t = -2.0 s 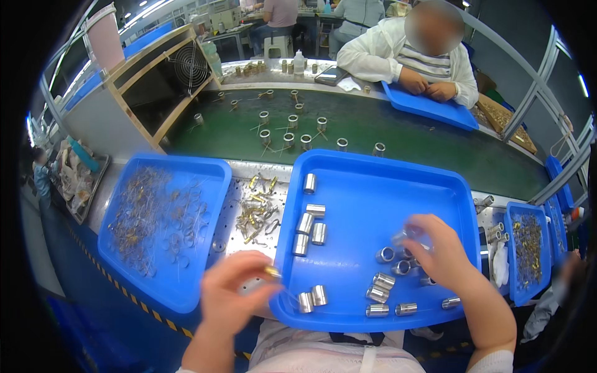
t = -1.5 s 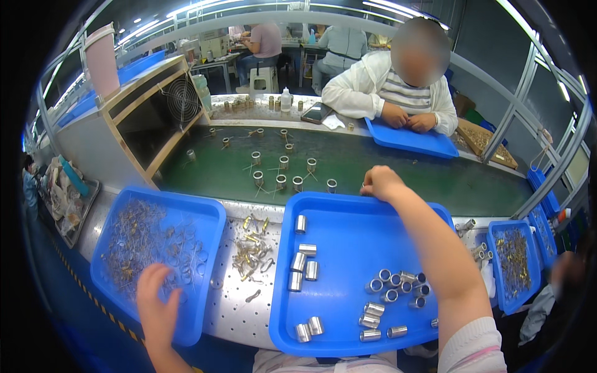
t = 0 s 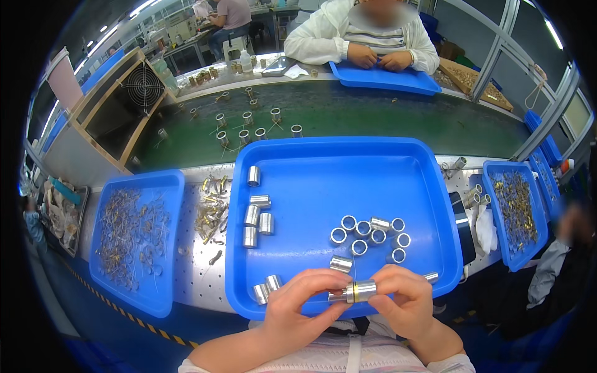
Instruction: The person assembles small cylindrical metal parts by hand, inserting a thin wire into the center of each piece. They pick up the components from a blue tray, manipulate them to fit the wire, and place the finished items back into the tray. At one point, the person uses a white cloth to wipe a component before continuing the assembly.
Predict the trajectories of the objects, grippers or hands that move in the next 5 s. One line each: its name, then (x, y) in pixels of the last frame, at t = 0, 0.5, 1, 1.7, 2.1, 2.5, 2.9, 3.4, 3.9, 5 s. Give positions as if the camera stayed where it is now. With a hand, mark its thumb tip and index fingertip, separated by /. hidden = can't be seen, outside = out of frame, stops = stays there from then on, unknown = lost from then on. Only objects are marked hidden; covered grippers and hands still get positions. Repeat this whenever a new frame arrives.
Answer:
white cloth: (485, 228) (485, 228) (485, 228) (511, 228) (380, 306) (363, 301) (348, 321) (351, 312) (350, 326) (353, 314)
silver metal cylinder: (361, 291) (368, 298) (381, 315) (367, 290) (348, 292) (328, 287) (330, 293) (330, 290) (338, 302) (324, 293)
wire clip with gold band: (354, 293) (362, 306) (364, 323) (367, 294) (358, 296) (350, 290) (350, 295) (349, 292) hidden (345, 297)
left hand: (345, 303)/(343, 278) (349, 320)/(352, 285) (362, 332)/(362, 317) (353, 304)/(364, 297) (350, 313)/(354, 299) (341, 307)/(336, 297) (336, 309)/(334, 299) (330, 306)/(331, 296) (333, 313)/(334, 307) (337, 311)/(336, 300)
right hand: (364, 299)/(369, 293) (371, 297)/(374, 294) (384, 307)/(379, 303) (517, 240)/(521, 236) (379, 298)/(397, 279) (351, 304)/(361, 290) (352, 301)/(364, 285) (350, 306)/(365, 296) (357, 292)/(368, 287) (350, 312)/(362, 292)

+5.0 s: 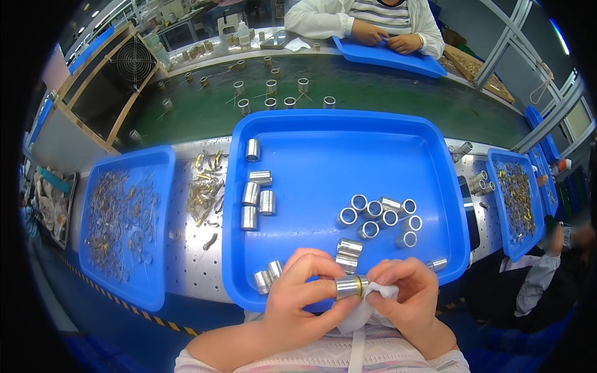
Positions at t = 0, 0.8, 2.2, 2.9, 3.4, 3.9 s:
white cloth: (368, 304) (372, 302) (362, 311) (364, 340) (394, 337) (404, 334)
silver metal cylinder: (348, 286) (356, 290) (359, 293) (363, 313) (372, 312) (377, 305)
wire clip with gold band: (359, 285) (365, 284) (368, 288) (369, 304) (379, 304) (386, 301)
left hand: (350, 300)/(350, 289) (356, 307)/(347, 298) (355, 304)/(348, 300) (345, 311)/(359, 306) (354, 317)/(369, 310) (362, 317)/(371, 308)
right hand: (365, 301)/(378, 280) (368, 301)/(370, 285) (368, 308)/(379, 293) (376, 317)/(387, 300) (386, 320)/(395, 306) (387, 323)/(399, 308)

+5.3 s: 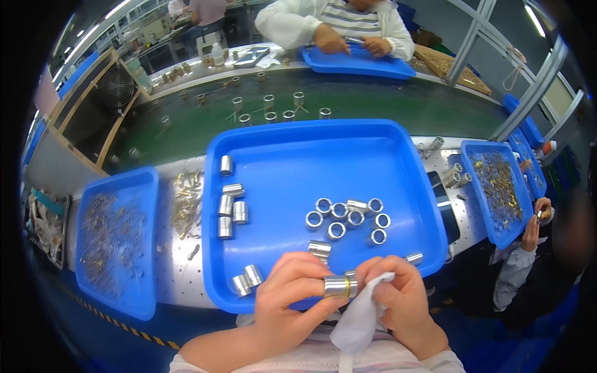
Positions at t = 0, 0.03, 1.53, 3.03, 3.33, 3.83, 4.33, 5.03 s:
white cloth: (359, 317) (362, 315) (375, 306) (365, 316) (364, 318) (405, 305) (475, 195) (465, 207)
silver metal cylinder: (338, 286) (341, 285) (345, 297) (343, 307) (340, 307) (335, 300) (307, 282) (346, 298)
wire clip with gold band: (348, 285) (351, 285) (355, 296) (350, 300) (348, 299) (347, 300) (331, 283) (358, 301)
left hand: (344, 301)/(336, 289) (345, 300)/(337, 288) (347, 318)/(349, 294) (337, 311)/(327, 304) (341, 310)/(333, 299) (341, 310)/(337, 299) (329, 307)/(332, 281) (340, 310)/(341, 294)
right hand: (368, 290)/(365, 277) (371, 289)/(367, 277) (354, 307)/(363, 291) (351, 313)/(363, 301) (349, 311)/(362, 298) (409, 281)/(417, 274) (494, 202)/(497, 198) (436, 268)/(432, 261)

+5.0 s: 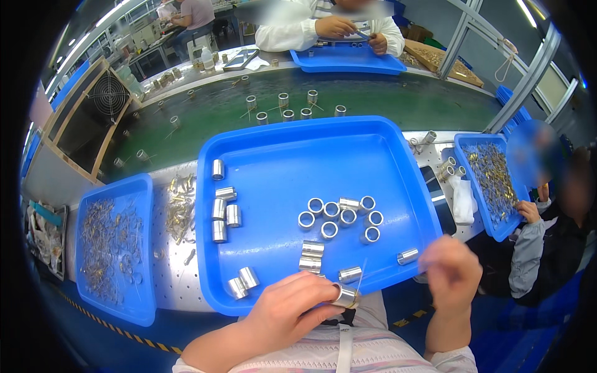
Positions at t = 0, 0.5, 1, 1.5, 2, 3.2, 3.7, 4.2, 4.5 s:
silver metal cylinder: (343, 297) (313, 282) (308, 279) (330, 289) (324, 295) (346, 248) (346, 191) stops
silver metal cylinder: (340, 111) (340, 111) (340, 111) (340, 111) (340, 111) (340, 111) (362, 106) (332, 121) (303, 229)
wire clip with gold band: (354, 300) (344, 297) (333, 294) (323, 290) (318, 295) (205, 257) hidden hidden hidden
wire clip with gold band: hidden hidden hidden hidden hidden hidden hidden (330, 126) (304, 238)
left hand: (336, 309)/(336, 293) (305, 301)/(309, 293) (293, 294)/(296, 284) (307, 308)/(305, 273) (311, 311)/(313, 278) (208, 279)/(198, 254) (145, 276)/(137, 262) (258, 271)/(260, 245) (298, 255)/(293, 223)
right hand: (432, 264)/(427, 257) (326, 304)/(318, 286) (319, 294)/(318, 280) (328, 304)/(332, 288) (319, 307)/(325, 294) (346, 260)/(351, 243) (367, 107)/(363, 104) (344, 127)/(342, 129) (324, 242)/(319, 227)

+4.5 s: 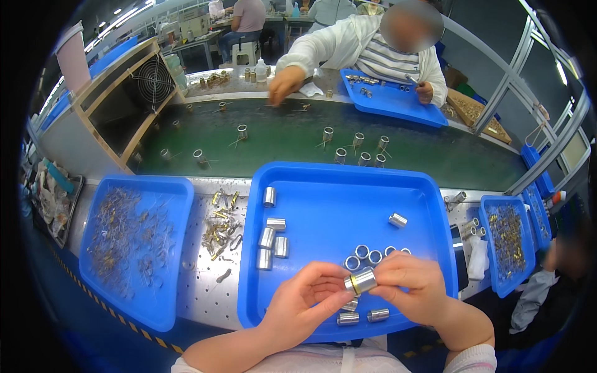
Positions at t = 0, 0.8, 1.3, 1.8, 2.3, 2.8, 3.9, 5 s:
silver metal cylinder: (362, 281) (362, 312) (368, 307) (385, 230) stops
silver metal cylinder: (383, 143) (383, 143) (383, 143) (383, 143) (379, 163) (374, 303) (361, 315) (419, 216)
wire clip with gold band: (354, 284) (353, 311) (335, 313) hidden hidden hidden hidden hidden
wire clip with gold band: hidden hidden hidden hidden (376, 168) (360, 304) (351, 317) (185, 248)
left hand: (346, 299)/(344, 270) (348, 325)/(351, 296) (326, 326)/(326, 300) (150, 268)/(141, 248) (303, 299)/(308, 273) (352, 318)/(351, 292) (345, 330)/(349, 303) (189, 264)/(181, 244)
right hand: (371, 291)/(370, 278) (359, 323)/(368, 312) (365, 312)/(375, 300) (397, 154)/(400, 153) (388, 172)/(386, 172) (374, 314)/(375, 301) (353, 328)/(363, 318) (407, 210)/(415, 205)

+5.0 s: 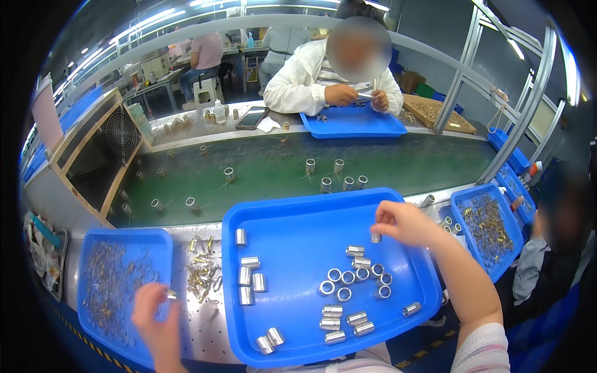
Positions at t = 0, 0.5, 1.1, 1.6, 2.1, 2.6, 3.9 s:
silver metal cylinder: (376, 235) (378, 262) stops
silver metal cylinder: (362, 182) (355, 170) (341, 320) (333, 326) (334, 331) (338, 337) (380, 223)
wire clip with gold band: hidden hidden (339, 325) (330, 329) (332, 334) (330, 339) (167, 313)
left hand: (177, 310)/(166, 292) (199, 319)/(195, 301) (329, 337)/(324, 313) (323, 340)/(317, 319) (329, 348)/(327, 321) (328, 355)/(325, 326) (166, 314)/(156, 302)
right hand: (371, 227)/(378, 220) (358, 175)/(358, 174) (351, 333)/(351, 321) (338, 338)/(339, 326) (338, 341)/(344, 332) (338, 345)/(349, 339) (379, 222)/(383, 211)

